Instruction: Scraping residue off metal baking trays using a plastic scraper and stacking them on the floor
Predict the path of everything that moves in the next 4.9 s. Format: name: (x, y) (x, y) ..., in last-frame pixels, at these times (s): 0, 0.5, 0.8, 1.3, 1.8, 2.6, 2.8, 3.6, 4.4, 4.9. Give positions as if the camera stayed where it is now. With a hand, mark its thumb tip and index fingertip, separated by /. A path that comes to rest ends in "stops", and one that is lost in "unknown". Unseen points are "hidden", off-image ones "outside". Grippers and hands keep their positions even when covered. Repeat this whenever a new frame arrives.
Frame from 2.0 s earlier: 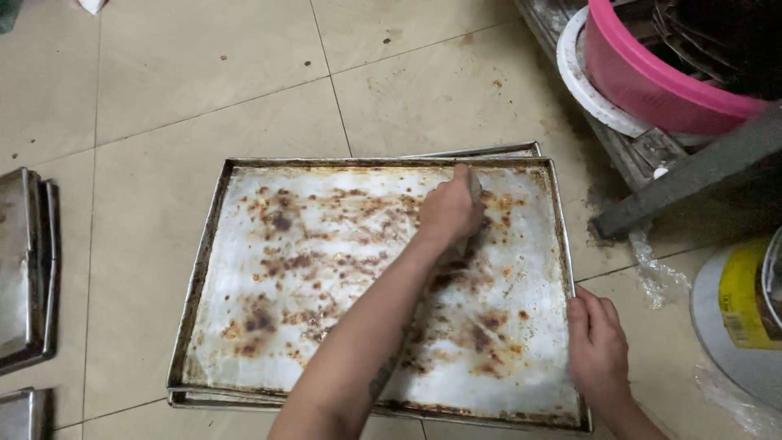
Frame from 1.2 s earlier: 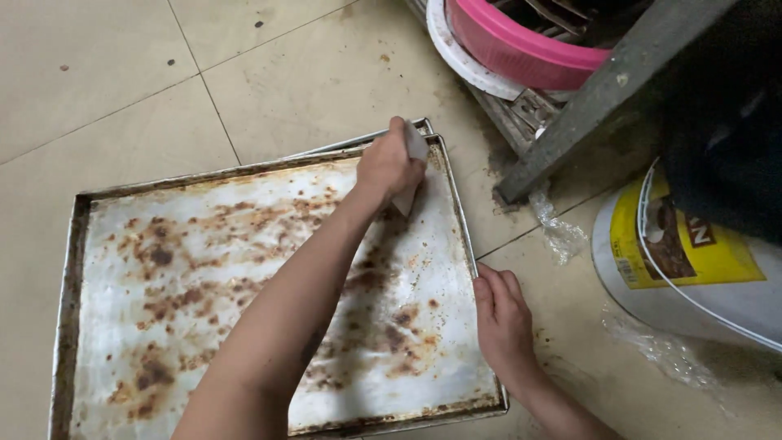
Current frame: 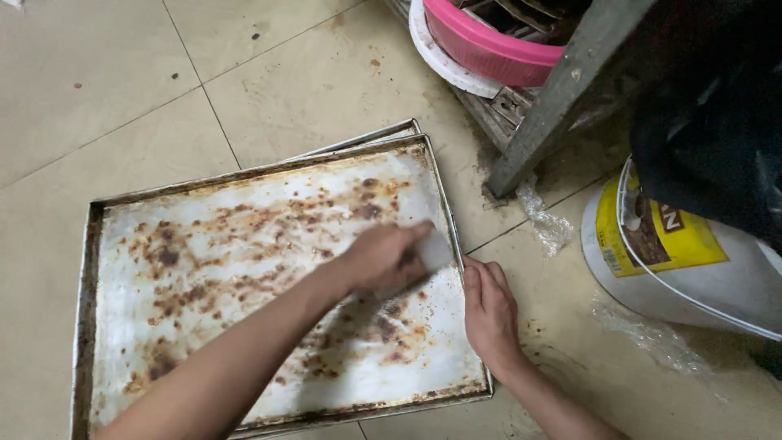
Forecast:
white plastic scraper: (424, 257) (371, 275) (368, 264) (427, 284) (314, 365) (407, 309) (416, 286) outside outside (700, 178)
baking tray with rusty speckles: (275, 287) (274, 328) (282, 343) (271, 332) (255, 334) (253, 352) (420, 277) stops
left hand: (421, 260)/(431, 235) (374, 278)/(365, 245) (367, 275)/(358, 243) (426, 292)/(423, 262) (319, 362)/(286, 334) (409, 304)/(399, 283) (417, 281)/(407, 257) (775, 177)/outside (778, 289)/outside (715, 168)/(680, 141)
right hand: (470, 274)/(463, 261) (475, 274)/(462, 263) (473, 281)/(464, 271) (471, 319)/(464, 292) (451, 334)/(446, 304) (454, 329)/(445, 304) (501, 311)/(489, 293) (777, 324)/outside (646, 353)/(631, 324) (631, 338)/(613, 323)

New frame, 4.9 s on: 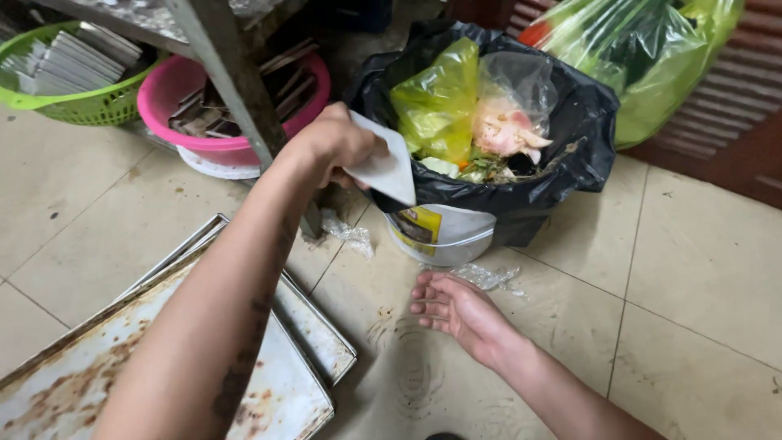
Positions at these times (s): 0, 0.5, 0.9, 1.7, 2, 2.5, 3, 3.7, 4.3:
white plastic scraper: (385, 160) (189, 346) (211, 303) (234, 255) (260, 303) (244, 260) (290, 329) (297, 353) (306, 356)
baking tray with rusty speckles: (153, 373) (153, 373) (70, 426) (45, 410) (37, 429) (52, 420) (56, 420) (86, 419) (88, 431)
left hand: (382, 152)/(363, 144) (198, 336)/(178, 311) (200, 298)/(179, 296) (232, 248)/(223, 230) (254, 304)/(267, 299) (240, 251)/(230, 235) (292, 334)/(288, 311) (298, 371)/(289, 353) (301, 350)/(291, 336)
right hand: (433, 284)/(418, 280) (360, 326)/(349, 313) (331, 360)/(314, 312) (325, 364)/(306, 317) (326, 365)/(307, 318) (328, 358)/(314, 311) (331, 346)/(310, 310) (356, 350)/(336, 318) (349, 348)/(330, 319)

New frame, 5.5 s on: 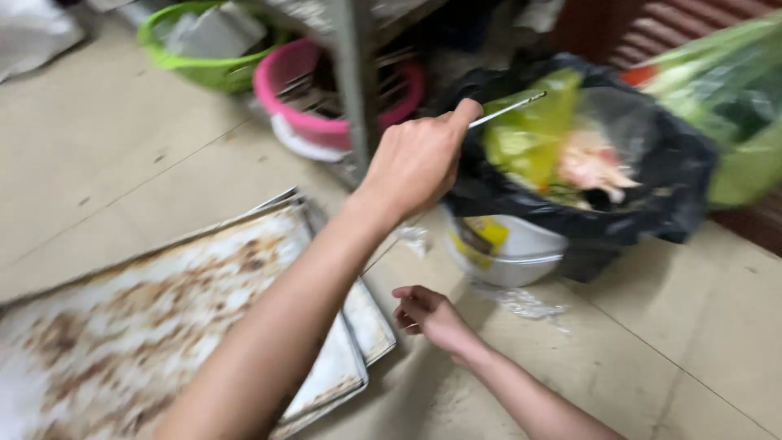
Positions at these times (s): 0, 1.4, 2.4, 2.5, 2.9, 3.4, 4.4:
white plastic scraper: (503, 111) outside outside outside outside outside outside
baking tray with rusty speckles: (165, 336) (74, 374) outside outside outside stops
baking tray with dark burnt streaks: (367, 320) (367, 320) (367, 320) (367, 320) (367, 320) (367, 320) outside
left hand: (450, 144)/(461, 117) outside outside outside outside outside outside
right hand: (407, 303)/(394, 298) (160, 366)/(148, 303) outside outside outside (252, 354)/(263, 325) (172, 361)/(186, 322)

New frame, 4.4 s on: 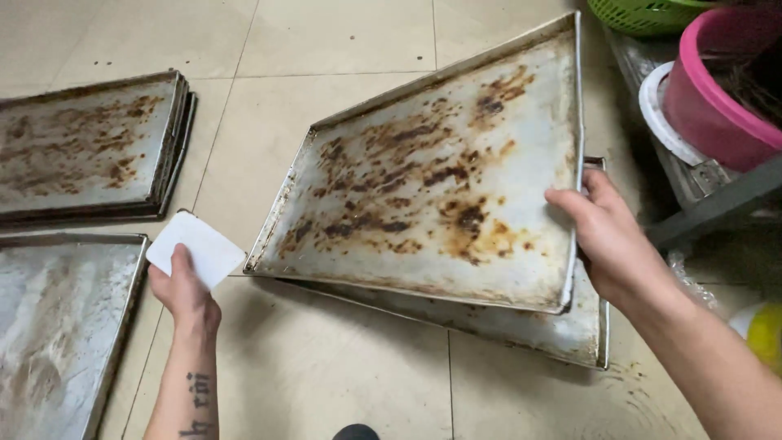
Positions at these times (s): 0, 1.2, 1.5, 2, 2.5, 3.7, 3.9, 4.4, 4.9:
white plastic scraper: (195, 252) (506, 261) (281, 200) (495, 224) (348, 161) (331, 120) (312, 114) (479, 163) (376, 127)
baking tray with dark burnt streaks: (422, 183) (415, 217) (427, 221) (420, 226) (424, 231) (429, 239) (426, 238) (418, 242) (402, 230)
left hand: (178, 251)/(172, 246) (505, 279)/(497, 251) (281, 198)/(261, 184) (492, 236)/(490, 219) (357, 146)/(340, 149) (331, 125)/(318, 114) (304, 118)/(302, 115) (469, 168)/(463, 158) (368, 136)/(364, 132)
right hand: (556, 197)/(557, 176) (573, 276)/(572, 258) (579, 282)/(590, 258) (570, 248)/(586, 235) (569, 251)/(580, 243) (576, 262)/(583, 255) (574, 261)/(584, 254) (569, 259)/(579, 249) (564, 248)/(572, 240)

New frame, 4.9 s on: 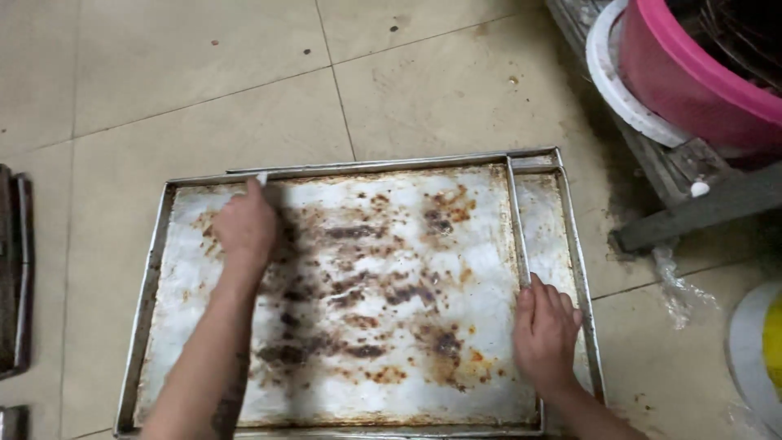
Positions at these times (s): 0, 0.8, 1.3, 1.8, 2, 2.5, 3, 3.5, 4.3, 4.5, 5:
white plastic scraper: (262, 187) (500, 336) (459, 286) (414, 301) (488, 344) (409, 347) (490, 345) (501, 324) outside outside (164, 392)
baking tray with dark burnt streaks: (336, 293) (456, 319) (461, 370) outside outside (395, 403) (399, 390) outside outside outside (348, 409)
left hand: (254, 203)/(249, 198) (481, 327)/(487, 320) (437, 295)/(460, 273) (403, 316)/(403, 294) (470, 358)/(473, 336) (424, 359)/(393, 321) (499, 353)/(476, 319) (505, 329)/(490, 293) outside outside (159, 410)/(141, 383)
right hand: (523, 296)/(531, 276) (536, 296)/(519, 283) (539, 295)/(519, 286) (517, 333)/(508, 317) (522, 352)/(510, 329) (516, 362)/(513, 342) (510, 360)/(509, 350) (538, 349)/(523, 341) (575, 321)/(562, 308) (550, 323)/(539, 307) (497, 316)/(515, 303)

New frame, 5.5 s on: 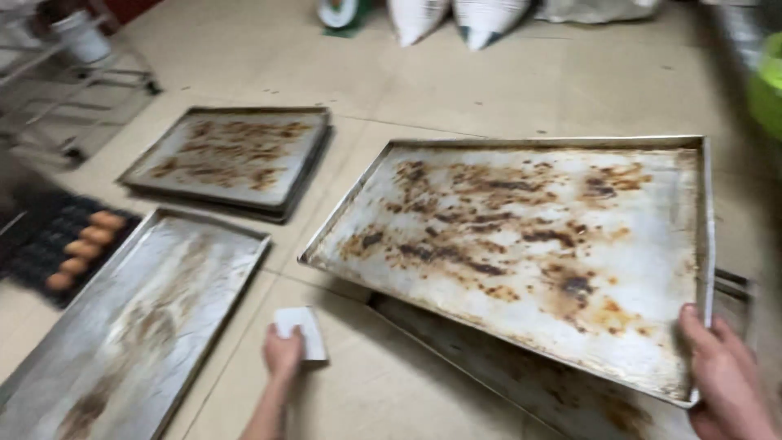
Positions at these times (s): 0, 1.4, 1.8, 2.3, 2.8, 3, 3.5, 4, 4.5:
white plastic scraper: (299, 334) (314, 318) (296, 300) (333, 249) (305, 266) (298, 294) (320, 335) (320, 313) (303, 316)
baking tray with dark burnt streaks: (513, 238) (241, 129) (241, 129) (241, 129) (241, 129) (241, 129) (241, 129) hidden hidden
baking tray with brown smears: (538, 385) (538, 385) (515, 293) (566, 290) (571, 249) (546, 224) (322, 115) (181, 92) (193, 102)
left hand: (297, 325)/(274, 323) (317, 313)/(289, 315) (295, 293)/(280, 304) (327, 245)/(316, 244) (296, 264)/(288, 263) (288, 284)/(284, 293) (313, 324)/(299, 336) (316, 307)/(299, 317) (300, 305)/(283, 321)
right hand: (691, 313)/(675, 319) (408, 197)/(408, 206) (683, 379)/(710, 375) (766, 418)/outside (777, 342)/(768, 295) (768, 322)/(759, 288) (430, 166)/(431, 145) (267, 113)/(262, 117) (363, 153)/(366, 157)

